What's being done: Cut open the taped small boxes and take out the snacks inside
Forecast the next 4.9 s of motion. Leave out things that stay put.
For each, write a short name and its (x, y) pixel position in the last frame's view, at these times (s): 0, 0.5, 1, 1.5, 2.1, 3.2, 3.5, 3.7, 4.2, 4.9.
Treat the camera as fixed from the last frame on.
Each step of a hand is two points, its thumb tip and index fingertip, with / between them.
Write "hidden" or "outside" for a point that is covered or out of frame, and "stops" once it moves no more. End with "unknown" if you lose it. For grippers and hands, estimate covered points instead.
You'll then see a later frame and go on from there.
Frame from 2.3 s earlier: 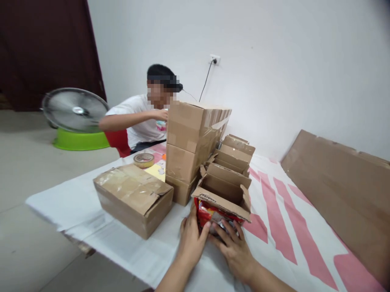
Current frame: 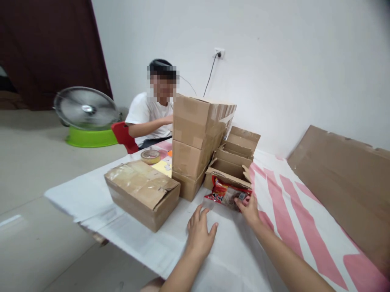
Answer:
small taped cardboard box: (143, 192) (143, 192) (143, 199) (259, 253) (295, 276) outside outside outside outside (308, 285)
green utility knife: hidden hidden hidden hidden outside (327, 263) (324, 261) (327, 264) (328, 263) outside
left hand: (211, 222)/(209, 210) (210, 253)/(216, 250) (212, 264)/(218, 267) (236, 278)/(243, 278) (270, 264)/(266, 256) (285, 290)/(273, 269) (284, 290)/(273, 268) (283, 288)/(273, 268) (284, 287)/(273, 268) (281, 284)/(271, 269)
right hand: (237, 198)/(245, 190) (191, 225)/(197, 198) (159, 223)/(179, 186) outside/(288, 238) outside (278, 260)/(276, 253) (274, 258)/(271, 248) (275, 263)/(273, 252) (275, 264)/(272, 251) outside

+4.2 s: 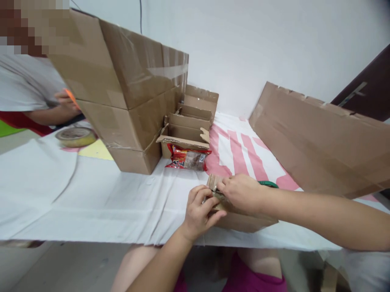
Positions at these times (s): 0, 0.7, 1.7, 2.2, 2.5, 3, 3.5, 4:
small taped cardboard box: (243, 208) (241, 203) (240, 204) (233, 204) (230, 203) (229, 207) (233, 209) (236, 211)
green utility knife: (258, 186) (306, 194) hidden hidden hidden hidden hidden (290, 231)
left hand: (225, 212)/(220, 202) (224, 210)/(219, 203) (209, 198)/(210, 189) (192, 183)/(199, 183) (180, 179)/(184, 182) (204, 202)/(208, 192) (204, 203)/(205, 197) (204, 202)/(202, 198)
right hand: (223, 200)/(222, 192) (264, 200)/(264, 203) (269, 211)/(267, 212) (264, 213)/(257, 207) (252, 218)/(245, 193) (249, 216)/(254, 203) (256, 237)/(256, 231) (252, 238)/(251, 235)

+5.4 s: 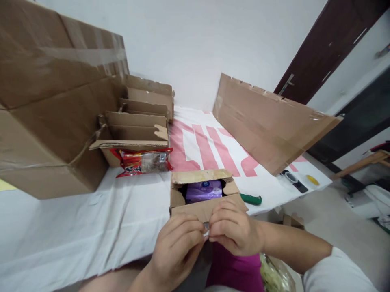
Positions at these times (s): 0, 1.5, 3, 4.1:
small taped cardboard box: (206, 199) (203, 197) (195, 194) (204, 193)
left hand: (200, 232)/(206, 241) (186, 211)/(181, 181) (185, 218)/(152, 176) (184, 212)/(174, 178)
right hand: (212, 243)/(210, 240) (209, 205)/(202, 177) (193, 240)/(164, 195) (231, 180)/(218, 176)

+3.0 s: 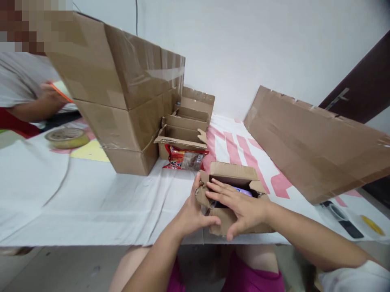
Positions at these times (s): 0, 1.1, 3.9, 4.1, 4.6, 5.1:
small taped cardboard box: (235, 200) (239, 202) hidden (186, 170) stops
purple soft packet: (241, 193) (241, 193) (244, 205) (244, 205) (242, 212) (257, 173)
left hand: (221, 221)/(198, 173) (219, 214)/(212, 179) unknown
right hand: (228, 244)/(206, 193) (266, 195)/(252, 187) (242, 217)/(250, 203) (241, 218)/(248, 203) (240, 230)/(242, 207) (260, 181)/(254, 169)

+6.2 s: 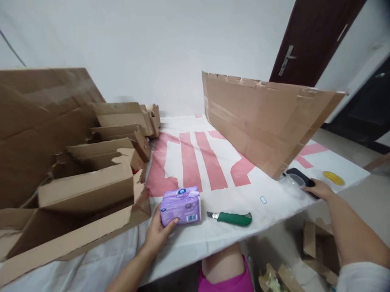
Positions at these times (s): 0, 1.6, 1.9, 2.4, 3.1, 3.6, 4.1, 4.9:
purple soft packet: (180, 207) (180, 206) (181, 206) (180, 213) (143, 248) (89, 268) (50, 275) (51, 277)
left hand: (176, 217)/(170, 203) (178, 217)/(171, 205) (178, 217)/(171, 204) (179, 227)/(172, 205) outside/(133, 237) outside/(77, 260) outside/(29, 256) (56, 284)/(87, 242)

